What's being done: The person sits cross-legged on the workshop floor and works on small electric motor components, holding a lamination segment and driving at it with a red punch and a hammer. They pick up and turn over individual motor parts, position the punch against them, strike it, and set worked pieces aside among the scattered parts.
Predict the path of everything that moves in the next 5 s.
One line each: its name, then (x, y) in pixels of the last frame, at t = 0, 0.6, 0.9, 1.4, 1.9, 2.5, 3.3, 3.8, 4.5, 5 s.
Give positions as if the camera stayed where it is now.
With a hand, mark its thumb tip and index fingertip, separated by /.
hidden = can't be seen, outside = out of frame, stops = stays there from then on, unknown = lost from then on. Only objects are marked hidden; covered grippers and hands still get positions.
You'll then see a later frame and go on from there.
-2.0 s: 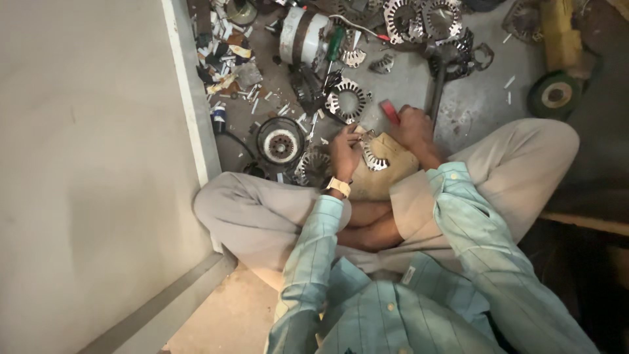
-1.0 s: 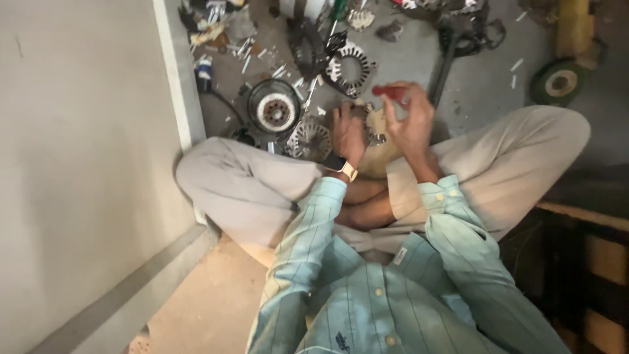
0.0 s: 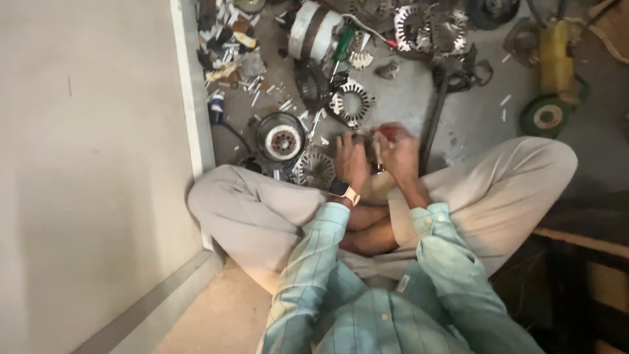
red chisel punch: (388, 133) (409, 160) (395, 159) (388, 158) (394, 154) (383, 160) (369, 159) (374, 136) (376, 136) (393, 124)
curved slotted lamination segment: (374, 159) (369, 161) (373, 160) (370, 161) (369, 157) (363, 159) (356, 146) (358, 144) (358, 150) (368, 164)
left hand: (365, 152)/(362, 136) (361, 151)/(356, 133) (365, 150)/(359, 131) (362, 147)/(358, 127) (359, 147)/(357, 129) (353, 146)/(353, 132) (347, 147)/(351, 134) (350, 148)/(352, 133) (351, 154)/(353, 137) (354, 152)/(356, 135)
right hand: (380, 129)/(385, 125) (403, 161)/(412, 155) (389, 158)/(396, 153) (383, 158)/(391, 153) (390, 157)/(397, 151) (378, 165)/(381, 156) (365, 161)/(370, 153) (368, 138)/(369, 132) (369, 140)/(371, 132) (390, 137)/(402, 132)

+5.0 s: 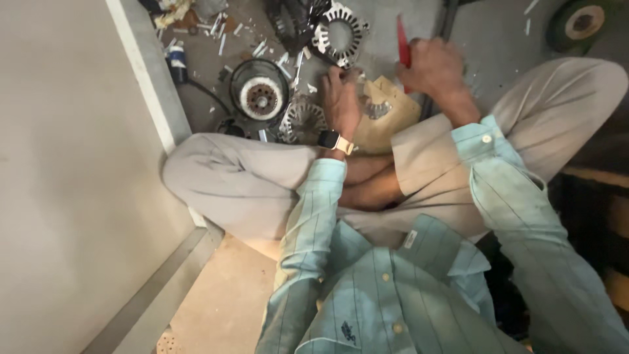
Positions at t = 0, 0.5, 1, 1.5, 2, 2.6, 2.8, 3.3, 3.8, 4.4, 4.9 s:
red chisel punch: (404, 51) (393, 62) (399, 68) stops
curved slotted lamination segment: (374, 107) (374, 101) (370, 79) (374, 66) (389, 48) (387, 53) (385, 50) (363, 82) (364, 92) (378, 99) (389, 93)
left hand: (356, 94)/(357, 71) (365, 92)/(359, 72) (363, 56)/(356, 49) (364, 58)/(363, 51) (374, 63)/(372, 55) (371, 64)/(370, 57) (368, 62)/(368, 58) (356, 68)/(356, 61) (350, 71)/(349, 68) (367, 76)/(371, 71) (397, 89)/(386, 78)
right hand: (400, 69)/(415, 61) (396, 68)/(407, 54) (372, 92)/(369, 77) (381, 61)/(381, 53) (392, 47)/(393, 41) (387, 54)/(386, 45) (384, 56)/(383, 50) (376, 79)/(372, 57) (372, 103)/(368, 69) (384, 107)/(379, 78) (412, 76)/(426, 60)

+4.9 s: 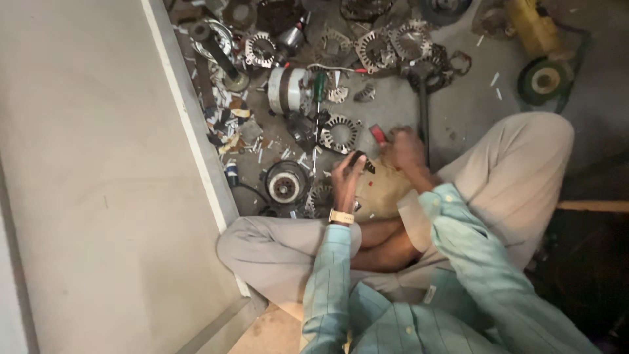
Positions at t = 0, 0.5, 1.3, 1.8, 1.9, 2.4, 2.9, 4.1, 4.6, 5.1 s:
red chisel punch: (381, 140) (378, 137) (381, 154) (378, 140) (382, 136) (388, 135) (380, 139) (382, 152) (379, 156) (373, 155)
curved slotted lamination segment: (362, 161) (360, 173) (358, 182) (359, 176) (363, 175) (363, 175) (362, 176) (364, 169) stops
left hand: (365, 157)/(359, 151) (368, 170)/(358, 161) (360, 175)/(355, 177) (359, 174)/(354, 176) (361, 173)/(355, 173) (361, 171)/(357, 173) (359, 172)/(357, 174) (365, 174)/(366, 161) (356, 174)/(352, 170) (356, 174)/(351, 168)
right hand: (380, 145)/(389, 131) (374, 143)/(381, 134) (372, 166)/(374, 157) (370, 150)/(378, 145) (372, 149)/(380, 145) (381, 145)/(383, 141) (371, 150)/(375, 147) (371, 155)/(375, 148) (368, 157)/(371, 151) (362, 159)/(365, 154)

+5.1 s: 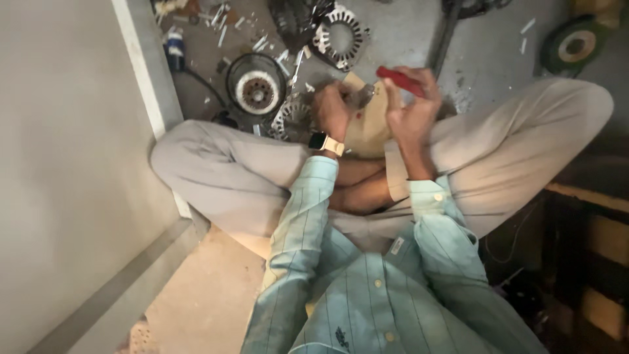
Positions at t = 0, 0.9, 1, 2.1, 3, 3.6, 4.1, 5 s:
red chisel punch: (401, 82) (398, 77) (399, 64) (384, 51) (384, 51) hidden hidden hidden
curved slotted lamination segment: (362, 96) (355, 97) (358, 97) (372, 78) (362, 71) (382, 23) (377, 27) (368, 28)
left hand: (352, 100)/(348, 90) (349, 93)/(340, 82) (351, 100)/(341, 86) (372, 80)/(369, 66) (358, 69)/(359, 62) (368, 29)/(367, 23) (362, 31)/(364, 17) (353, 34)/(352, 26)
right hand: (387, 83)/(395, 76) (382, 76)/(396, 84) (387, 68)/(401, 72) (373, 75)/(375, 61) (361, 70)/(366, 67) (380, 25)/(387, 15) (380, 26)/(378, 14) (373, 33)/(375, 16)

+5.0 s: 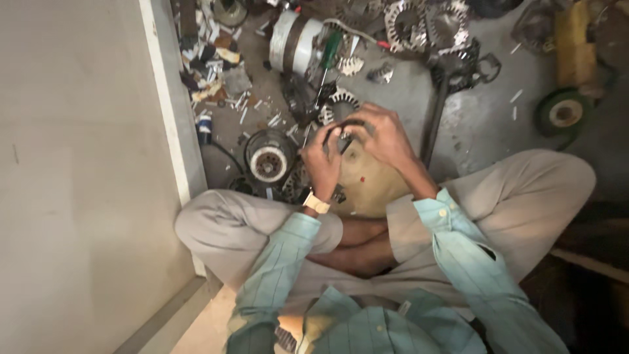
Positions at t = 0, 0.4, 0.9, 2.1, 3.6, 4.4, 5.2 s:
red chisel punch: hidden hidden (383, 125) (403, 122) (380, 132) (397, 132) (422, 137)
curved slotted lamination segment: (346, 127) (329, 123) (356, 147) (383, 134) (367, 136) (379, 140) (371, 120)
left hand: (334, 131)/(334, 124) (330, 127)/(326, 119) (348, 154)/(346, 141) (358, 155)/(361, 141) (357, 145)/(356, 124) (356, 145)/(359, 128) (332, 159)/(331, 150)
right hand: (350, 131)/(350, 119) (368, 114)/(368, 105) (380, 129)/(387, 124) (394, 127)/(401, 121) (378, 132)/(385, 128) (388, 136)/(391, 128) (436, 130)/(433, 130)

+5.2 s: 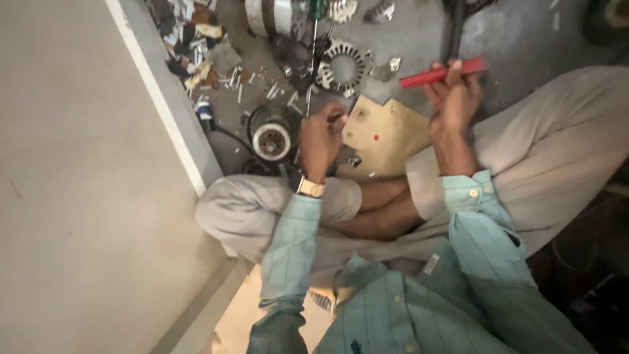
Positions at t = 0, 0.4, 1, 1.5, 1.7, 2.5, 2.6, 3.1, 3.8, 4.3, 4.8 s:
red chisel punch: (442, 73) (445, 71) (528, 47) (565, 26) (557, 24) (550, 30) (549, 30) (537, 34) (493, 53) (491, 52) (392, 143)
dark curved lamination segment: (351, 158) (357, 156) (372, 137) (434, 58) (435, 61) (422, 40) (421, 38) (433, 34) (415, 53) stops
slotted stator lamination ring: (312, 154) (312, 154) (312, 154) (312, 154) (312, 154) (312, 154) (312, 154) (312, 154) (331, 156) (331, 147) (348, 98)
left hand: (343, 119)/(340, 110) (352, 167)/(351, 136) (374, 151)/(367, 125) (424, 69)/(430, 38) (423, 71)/(434, 46) (417, 36)/(410, 27) (413, 44)/(411, 34) (424, 42)/(423, 30) (358, 168)/(348, 129) (357, 149)/(353, 144) (345, 94)/(338, 97)
right hand: (457, 62)/(453, 63) (458, 59)/(451, 62) (541, 42)/(535, 35) (577, 21)/(571, 13) (569, 23)/(565, 15) (567, 26)/(557, 21) (567, 25)/(556, 22) (555, 29)/(546, 24) (509, 44)/(506, 44) (501, 38)/(495, 35) (393, 131)/(404, 127)

